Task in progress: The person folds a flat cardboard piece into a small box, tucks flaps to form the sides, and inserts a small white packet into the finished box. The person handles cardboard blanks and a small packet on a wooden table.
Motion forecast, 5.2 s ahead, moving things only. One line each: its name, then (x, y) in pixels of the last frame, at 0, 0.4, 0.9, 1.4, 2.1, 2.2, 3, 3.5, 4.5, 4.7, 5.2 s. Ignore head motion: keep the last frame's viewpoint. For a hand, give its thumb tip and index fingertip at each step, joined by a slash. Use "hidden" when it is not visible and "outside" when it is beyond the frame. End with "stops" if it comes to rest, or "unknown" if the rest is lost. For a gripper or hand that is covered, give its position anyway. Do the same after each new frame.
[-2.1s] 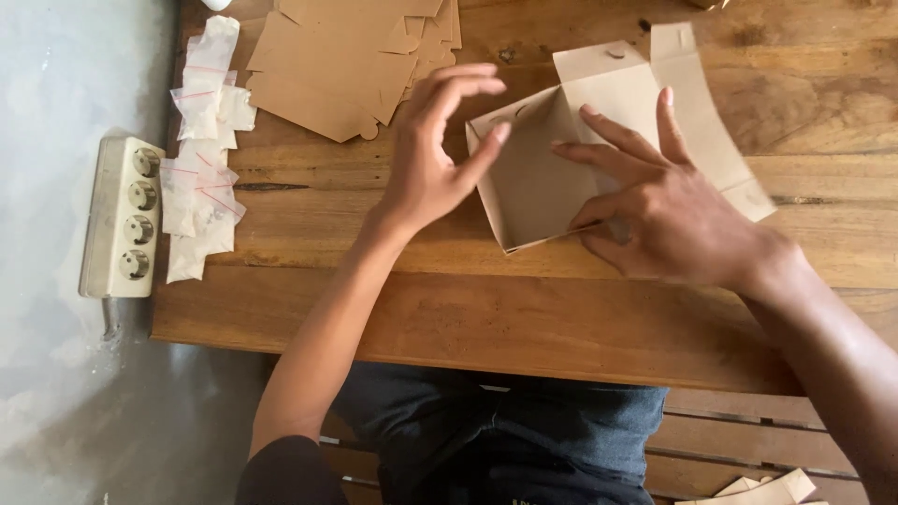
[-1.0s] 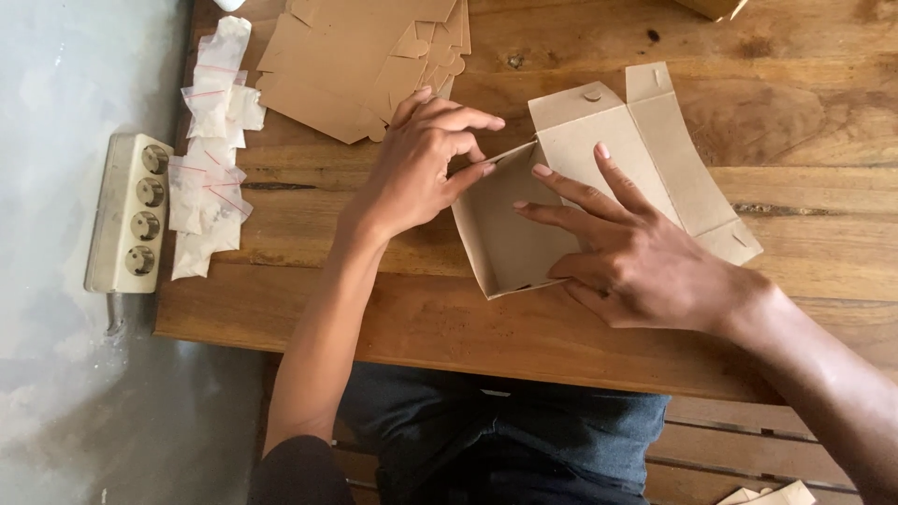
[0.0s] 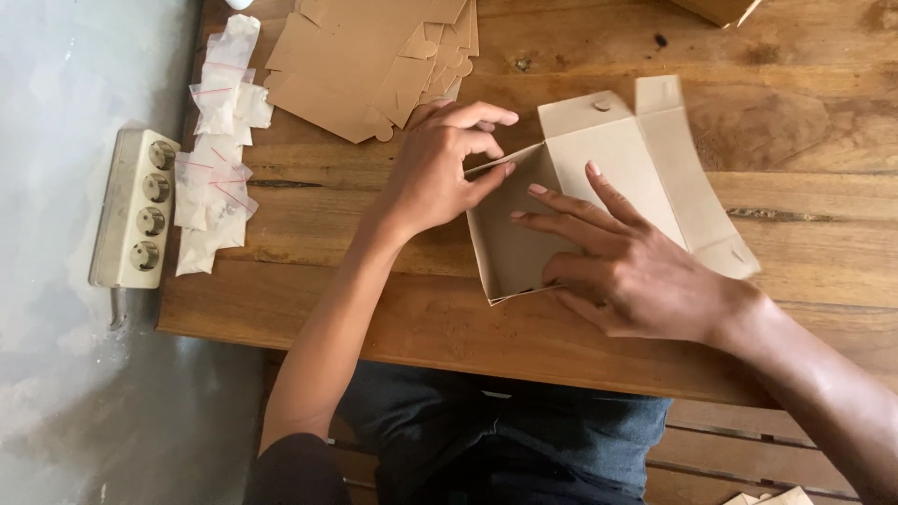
brown cardboard clamshell box: (578, 194) (578, 192) (576, 116) (578, 110) (545, 160) (545, 156) (545, 188) (500, 175) (538, 149) (538, 151) (531, 143)
left hand: (512, 167)/(495, 172) (510, 164)/(490, 171) (481, 118)/(464, 127) (515, 142)/(485, 164) (502, 134)/(469, 156) (503, 134)/(474, 152) (568, 230)/(582, 194) (548, 244)/(556, 243) (568, 191)/(574, 191) (573, 191)/(576, 191) (555, 179)/(566, 173)
right hand: (548, 294)/(546, 288) (560, 301)/(545, 302) (638, 154)/(673, 66) (654, 138)/(645, 121) (645, 142)/(624, 151) (642, 141)/(624, 154) (621, 168)/(602, 139) (609, 199)/(582, 172) (629, 170)/(642, 159) (632, 162)/(637, 158) (639, 153)/(635, 152)

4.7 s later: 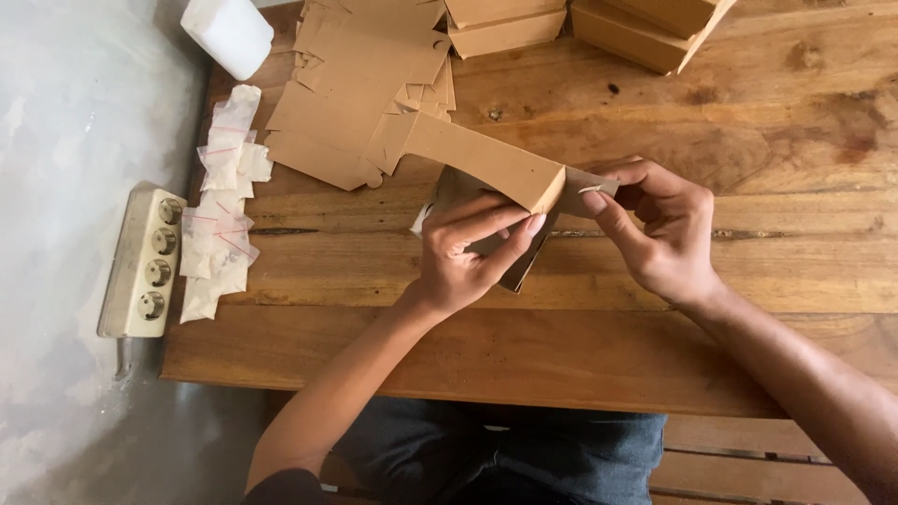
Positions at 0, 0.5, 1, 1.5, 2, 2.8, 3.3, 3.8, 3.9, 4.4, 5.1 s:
brown cardboard clamshell box: (505, 189) (499, 183) (490, 180) (487, 186) (486, 187) (490, 188) (489, 189) (489, 192) (489, 192) (486, 185) (493, 181)
left hand: (537, 222)/(539, 221) (521, 212)/(529, 207) (529, 214)/(536, 208) (535, 219)/(549, 207) (540, 223)/(553, 207) (543, 225)/(554, 217) (538, 221)/(544, 225) (546, 223)/(545, 225) (545, 223)/(546, 224) (535, 220)/(532, 220) (548, 232)/(548, 216)
right hand: (589, 194)/(593, 190) (595, 186)/(592, 185) (577, 198)/(583, 193) (566, 211)/(576, 205) (565, 210)/(576, 203) (564, 216)/(575, 208) (564, 218)/(576, 215) (568, 219)/(577, 218) (568, 222)/(575, 220) (552, 235)/(565, 209) (550, 228)/(569, 220)

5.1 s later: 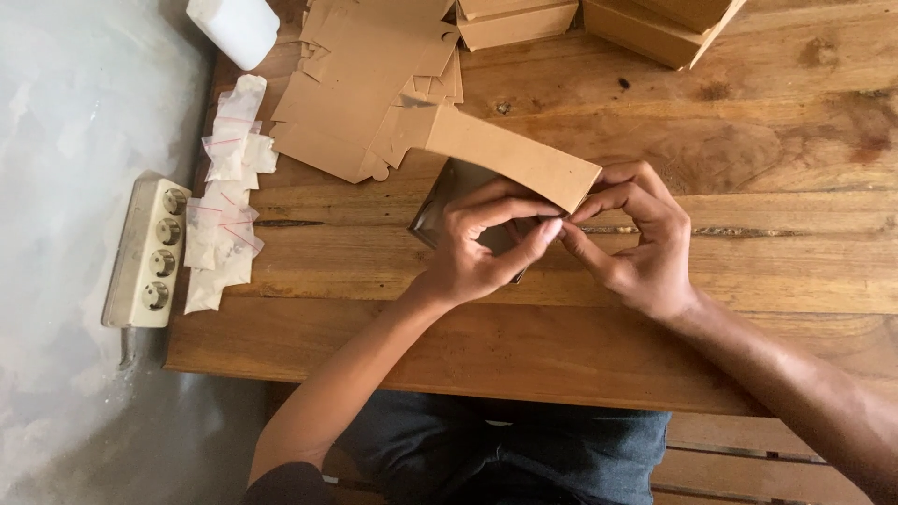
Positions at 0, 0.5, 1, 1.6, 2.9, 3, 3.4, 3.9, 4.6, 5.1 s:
brown cardboard clamshell box: (502, 175) (507, 174) (516, 161) (552, 173) (604, 156) (611, 148) (620, 144) (629, 147) (639, 153) (639, 151)
left hand: (558, 228)/(558, 212) (563, 233)/(555, 234) (557, 228)/(545, 233) (504, 168)/(446, 112) (526, 209)/(529, 196) (531, 205)/(534, 192) (539, 208)/(540, 198) stops
right hand: (558, 224)/(579, 217) (553, 231)/(580, 234) (547, 237)/(586, 237) (638, 162)/(659, 136) (580, 196)/(591, 205) (591, 184)/(600, 189) (592, 186)/(597, 188) (585, 192)/(589, 201) (571, 206)/(590, 207) (568, 204)/(575, 207)

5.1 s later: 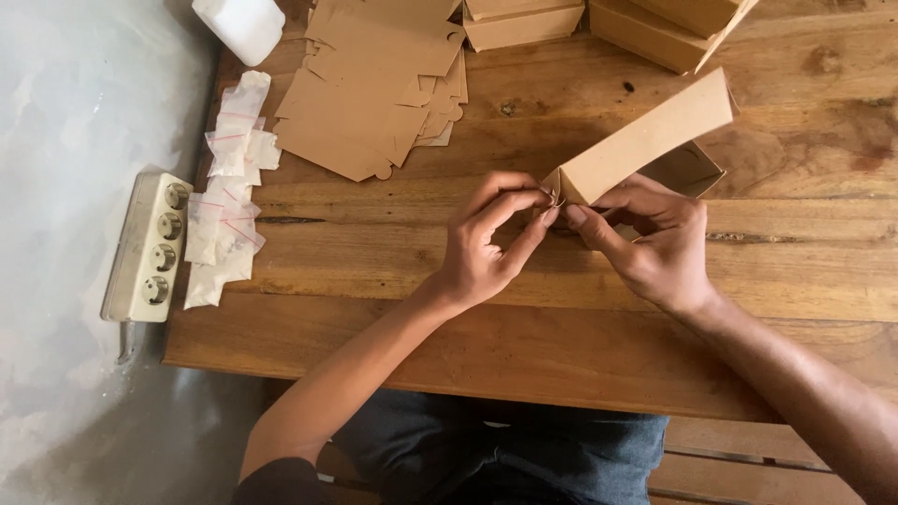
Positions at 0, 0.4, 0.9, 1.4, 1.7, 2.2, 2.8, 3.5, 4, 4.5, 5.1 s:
brown cardboard clamshell box: (645, 157) (646, 157) (647, 156) (645, 161) (645, 158) (645, 157) (646, 162) (644, 160) (572, 190) (570, 190) (608, 199)
left hand: (550, 212)/(552, 204) (550, 211)/(553, 203) (551, 214)/(554, 207) (548, 209)/(549, 201) (551, 212)/(551, 204) (555, 216)/(559, 208) (547, 216)/(548, 210) (562, 229)/(548, 214) (493, 168)/(487, 159) (495, 163)/(488, 166) (531, 198)/(513, 197)
right hand: (573, 208)/(580, 211) (577, 209)/(584, 213) (575, 211)/(581, 215) (571, 211)/(578, 218) (573, 208)/(577, 212) (571, 205)/(574, 219) (572, 216)/(574, 212) (580, 214)/(583, 207) (599, 242)/(573, 239) (648, 192)/(638, 126) (565, 283)/(561, 260)

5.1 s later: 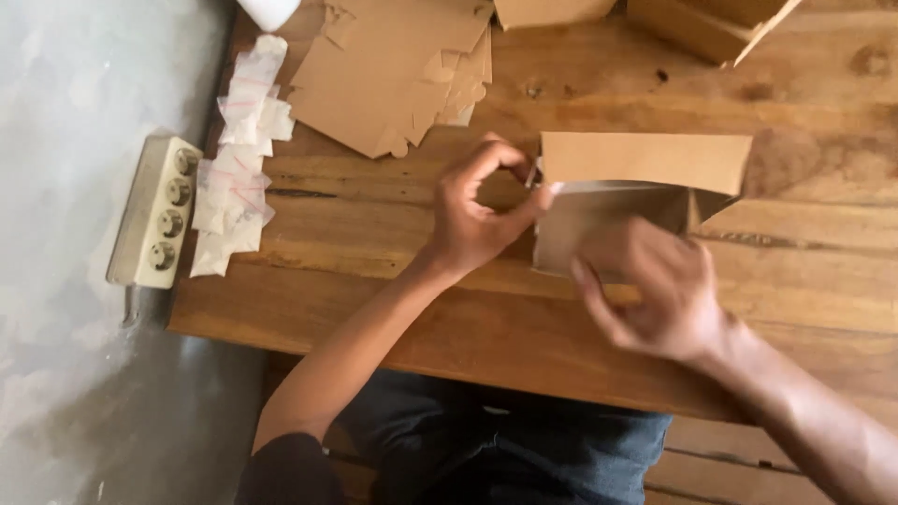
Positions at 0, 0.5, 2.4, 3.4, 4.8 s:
brown cardboard clamshell box: (634, 191) (670, 205) (687, 221) (689, 213) (673, 184)
left hand: (553, 185)/(533, 183) (577, 230)/(575, 218) (572, 220)/(570, 208) (576, 225)/(572, 213) (578, 219)/(573, 215)
right hand: (582, 275)/(579, 252) (590, 234)/(608, 229) (613, 230)/(628, 205) (609, 233)/(628, 240) (599, 217)/(619, 219)

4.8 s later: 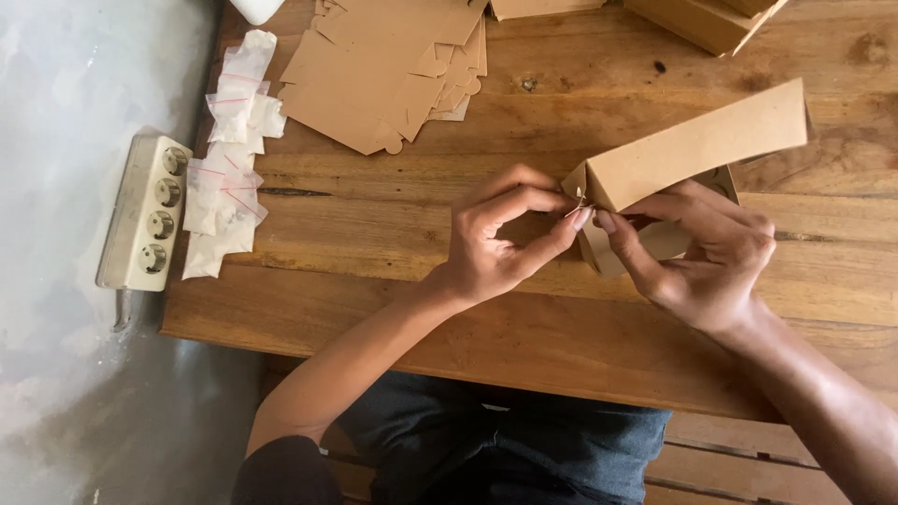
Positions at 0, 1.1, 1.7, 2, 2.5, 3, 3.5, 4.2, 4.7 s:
brown cardboard clamshell box: (681, 175) (691, 177) (680, 182) (688, 197) (655, 176) (591, 194) (580, 199) (580, 202) (573, 207)
left hand: (582, 213)/(577, 209) (577, 206)/(574, 200) (578, 205)/(570, 201) (575, 205)/(573, 196) (552, 176)/(542, 168) (516, 142)/(514, 145) (513, 148)/(508, 145) (510, 148)/(501, 148) (504, 151)/(511, 112)
right hand: (603, 211)/(624, 213) (604, 210)/(632, 213) (597, 216)/(623, 211) (596, 222)/(608, 212) (626, 223)/(607, 201) (623, 200)/(671, 118) (626, 220)/(636, 149) (627, 225)/(636, 154) (618, 231)/(624, 162)

